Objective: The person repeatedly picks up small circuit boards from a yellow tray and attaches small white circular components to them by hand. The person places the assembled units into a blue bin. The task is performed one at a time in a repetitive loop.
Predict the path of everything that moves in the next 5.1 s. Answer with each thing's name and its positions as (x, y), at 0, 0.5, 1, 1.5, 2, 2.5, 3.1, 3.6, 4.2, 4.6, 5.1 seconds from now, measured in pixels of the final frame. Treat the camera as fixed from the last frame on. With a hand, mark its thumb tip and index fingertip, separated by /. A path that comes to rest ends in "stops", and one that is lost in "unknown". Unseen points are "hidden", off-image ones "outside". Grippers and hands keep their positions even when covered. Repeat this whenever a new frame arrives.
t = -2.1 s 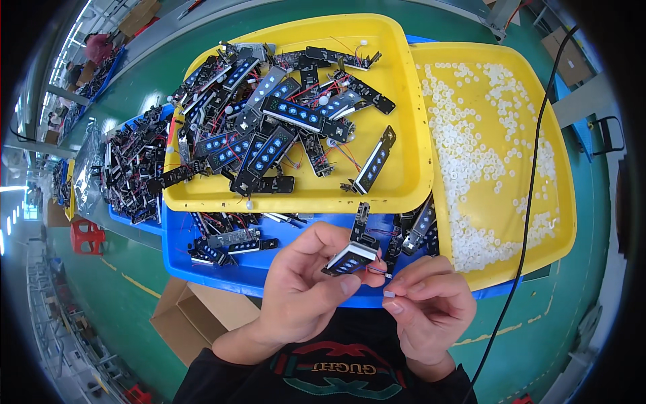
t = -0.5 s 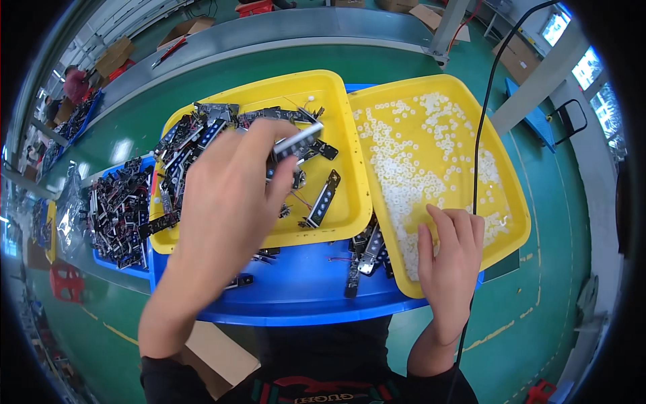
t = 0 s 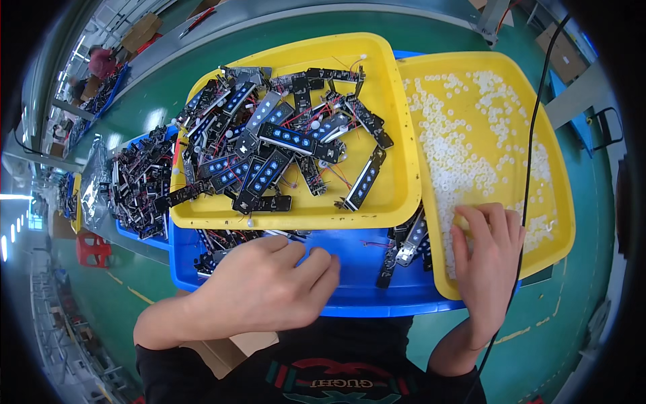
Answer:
black LED circuit board: hidden hidden (339, 256) (314, 267) (340, 277) (329, 290) (324, 303) (333, 313) (320, 305) (334, 326) (336, 331)
small white round cap: hidden hidden hidden (468, 218) (464, 255) (402, 295) (399, 296) (395, 297) (395, 295) (393, 299) (391, 306)
left hand: (298, 275)/(320, 256) (286, 252)/(301, 229) (295, 279)/(305, 261) (322, 311)/(343, 272) (353, 303)/(365, 283) (374, 302)/(370, 279) (372, 303)/(372, 287) (373, 308)/(378, 293) (369, 312)/(368, 298) stops
right hand: (462, 231)/(465, 212) (461, 230)/(464, 216) (466, 232)/(470, 219) (476, 229)/(479, 222) (460, 262)/(470, 247) (392, 306)/(414, 291) (388, 307)/(414, 294) (385, 311)/(398, 293) (379, 306)/(393, 287) (390, 306)/(389, 287) (395, 316)/(390, 299)

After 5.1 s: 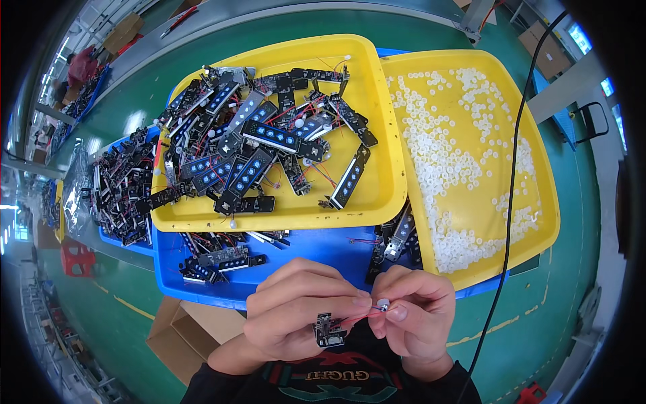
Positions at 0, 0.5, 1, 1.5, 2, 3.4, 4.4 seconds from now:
black LED circuit board: (329, 331) (335, 328) (327, 321) (305, 285) (272, 125) (280, 87) (280, 87)
black LED circuit board: hidden hidden hidden hidden hidden (290, 296) (318, 282)
black LED circuit board: hidden hidden hidden hidden hidden (308, 277) (309, 259)
small white round cap: (383, 303) (386, 297) (384, 303) (366, 300) hidden hidden hidden
left hand: (362, 314)/(363, 298) (364, 312)/(363, 295) (368, 312)/(364, 291) (348, 298)/(346, 282) (276, 135)/(270, 115) (293, 303)/(289, 279) (294, 284)/(288, 269)
right hand: (387, 313)/(381, 296) (366, 315)/(383, 290) (360, 310)/(382, 294) (345, 315)/(367, 291) (463, 228)/(477, 209) (458, 234)/(461, 221) (471, 253)/(477, 235)

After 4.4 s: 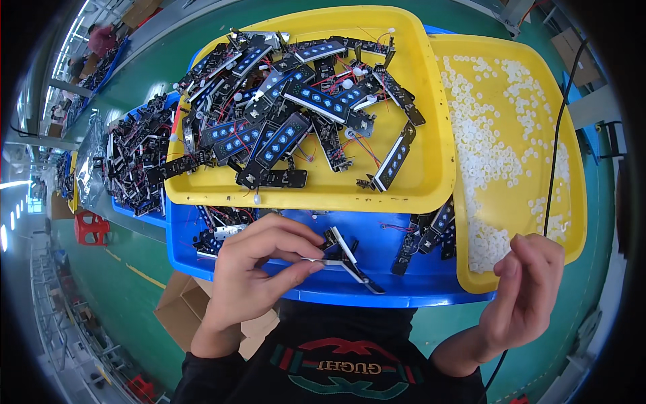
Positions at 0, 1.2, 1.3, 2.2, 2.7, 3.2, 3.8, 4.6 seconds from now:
black LED circuit board: (345, 269) (350, 281) (355, 285) (359, 300) (360, 302) (356, 299) (366, 319) (314, 106)
black LED circuit board: (341, 244) (377, 243) stops
small white round cap: hidden hidden hidden hidden hidden (385, 293) (408, 301) hidden
left hand: (319, 269)/(315, 253) (332, 321)/(321, 316) (343, 319)/(334, 317) (342, 309)/(343, 298) (339, 306)/(347, 298) (361, 312)/(346, 289) (379, 318)/(354, 312) (284, 177)/(306, 150)
right hand: (508, 256)/(518, 238) (370, 300)/(370, 287) (369, 301)/(367, 288) (370, 311)/(374, 291) (357, 327)/(352, 314) (385, 303)/(389, 288) (403, 302)/(427, 286) (488, 222)/(496, 203)

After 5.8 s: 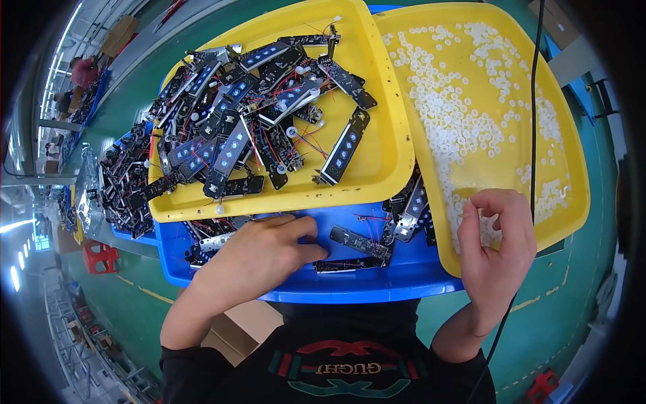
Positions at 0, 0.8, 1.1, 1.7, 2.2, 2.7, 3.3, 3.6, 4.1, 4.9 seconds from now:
black LED circuit board: (348, 266) (360, 280) (355, 293) (365, 290) (380, 281) (362, 281) (372, 296) (368, 281) (376, 237) hidden
left hand: (297, 262)/(320, 253) (304, 315)/(324, 315) (308, 318)/(329, 322) (324, 322)/(326, 316) (337, 328)/(348, 313) (344, 308)/(345, 301) (342, 327)/(347, 332) (347, 324)/(352, 330) (359, 279)/(361, 282) (350, 256)/(352, 250)
right hand: (476, 211)/(483, 205) (400, 273)/(394, 259) (394, 284)/(377, 268) (389, 292)/(386, 267) (414, 260)/(420, 253) (385, 275)/(406, 295) (383, 313)/(379, 317) (400, 302)/(401, 297) (383, 255)/(380, 237) (474, 202)/(476, 185)

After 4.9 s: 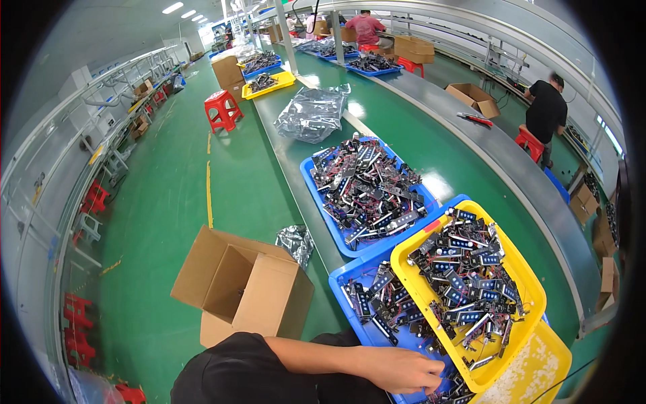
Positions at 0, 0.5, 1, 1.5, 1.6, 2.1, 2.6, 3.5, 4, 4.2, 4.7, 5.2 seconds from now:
black LED circuit board: hidden hidden hidden hidden hidden hidden hidden (432, 397) (446, 365) (503, 302) (487, 286) (487, 286)
left hand: (416, 391)/(424, 390) (416, 395)/(422, 396) (415, 398)/(421, 397) (417, 398)/(420, 396) (418, 398)/(421, 397) (416, 396)/(419, 396) (412, 396)/(416, 397) (405, 398)/(415, 396) (423, 387)/(449, 379) (473, 350)/(502, 337) (407, 364)/(416, 360) (383, 342)/(399, 326)
right hand: outside outside outside outside outside outside outside (452, 400)/(463, 403) outside/(472, 403) outside outside/(427, 401) (423, 398)/(428, 396)

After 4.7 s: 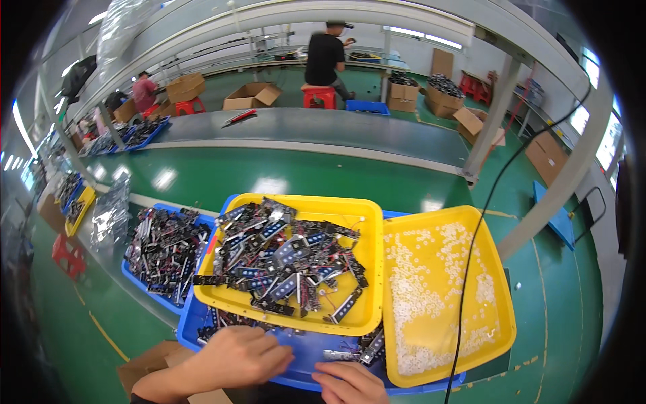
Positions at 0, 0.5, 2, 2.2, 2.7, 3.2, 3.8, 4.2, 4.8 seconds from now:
black LED circuit board: hidden hidden (289, 366) (297, 361) (294, 362) (298, 354) (286, 319) (276, 320) (287, 324)
left hand: (282, 359)/(283, 351) (269, 353)/(265, 333) (280, 364)/(294, 362) (271, 363)/(282, 363) (253, 356)/(268, 361) (292, 362)/(299, 351) (283, 334)/(279, 301) (284, 332)/(276, 305) (302, 343)/(299, 322)
right hand: (329, 381)/(324, 375) (330, 370)/(327, 367) (307, 373)/(306, 360) (313, 369)/(313, 352) (323, 367)/(316, 351) (326, 363)/(323, 351) (327, 366)/(330, 357) (323, 367)/(319, 357) (329, 359)/(328, 351)

